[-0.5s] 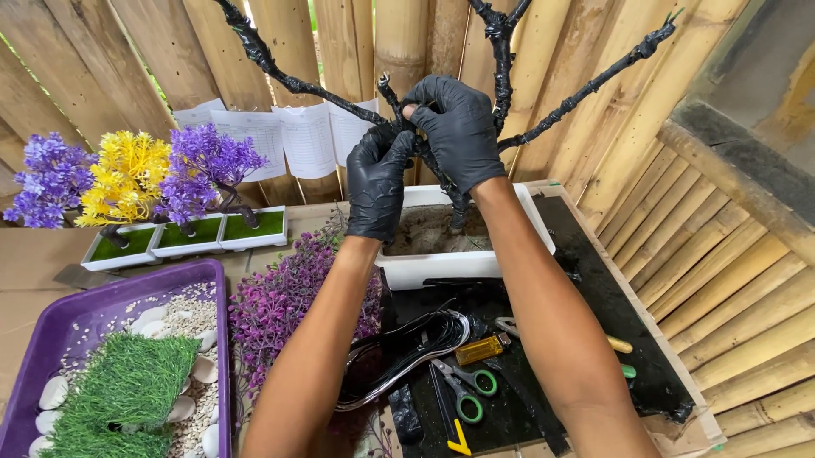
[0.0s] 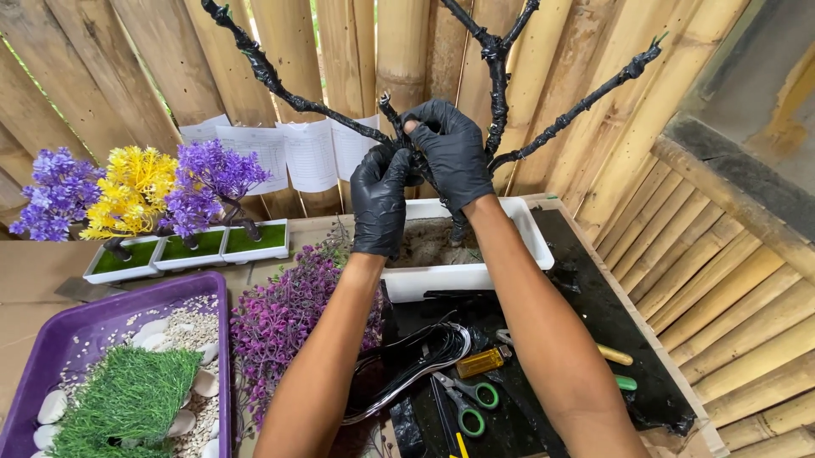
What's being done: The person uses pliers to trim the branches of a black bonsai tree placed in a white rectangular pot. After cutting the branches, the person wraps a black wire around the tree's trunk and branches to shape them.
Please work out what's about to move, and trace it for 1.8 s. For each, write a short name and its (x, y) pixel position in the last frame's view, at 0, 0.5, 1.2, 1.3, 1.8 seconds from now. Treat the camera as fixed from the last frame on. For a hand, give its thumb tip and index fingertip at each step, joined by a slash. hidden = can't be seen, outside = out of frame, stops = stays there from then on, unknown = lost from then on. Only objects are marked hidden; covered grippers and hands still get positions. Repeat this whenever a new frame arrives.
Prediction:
left hand: (409, 144)/(414, 152) (408, 144)/(412, 150) (394, 143)/(394, 116) (391, 145)/(392, 120) (400, 142)/(395, 125)
right hand: (401, 119)/(406, 116) (400, 127)/(404, 129) (396, 134)/(399, 144) (396, 136)/(397, 144) (393, 142)/(396, 149)

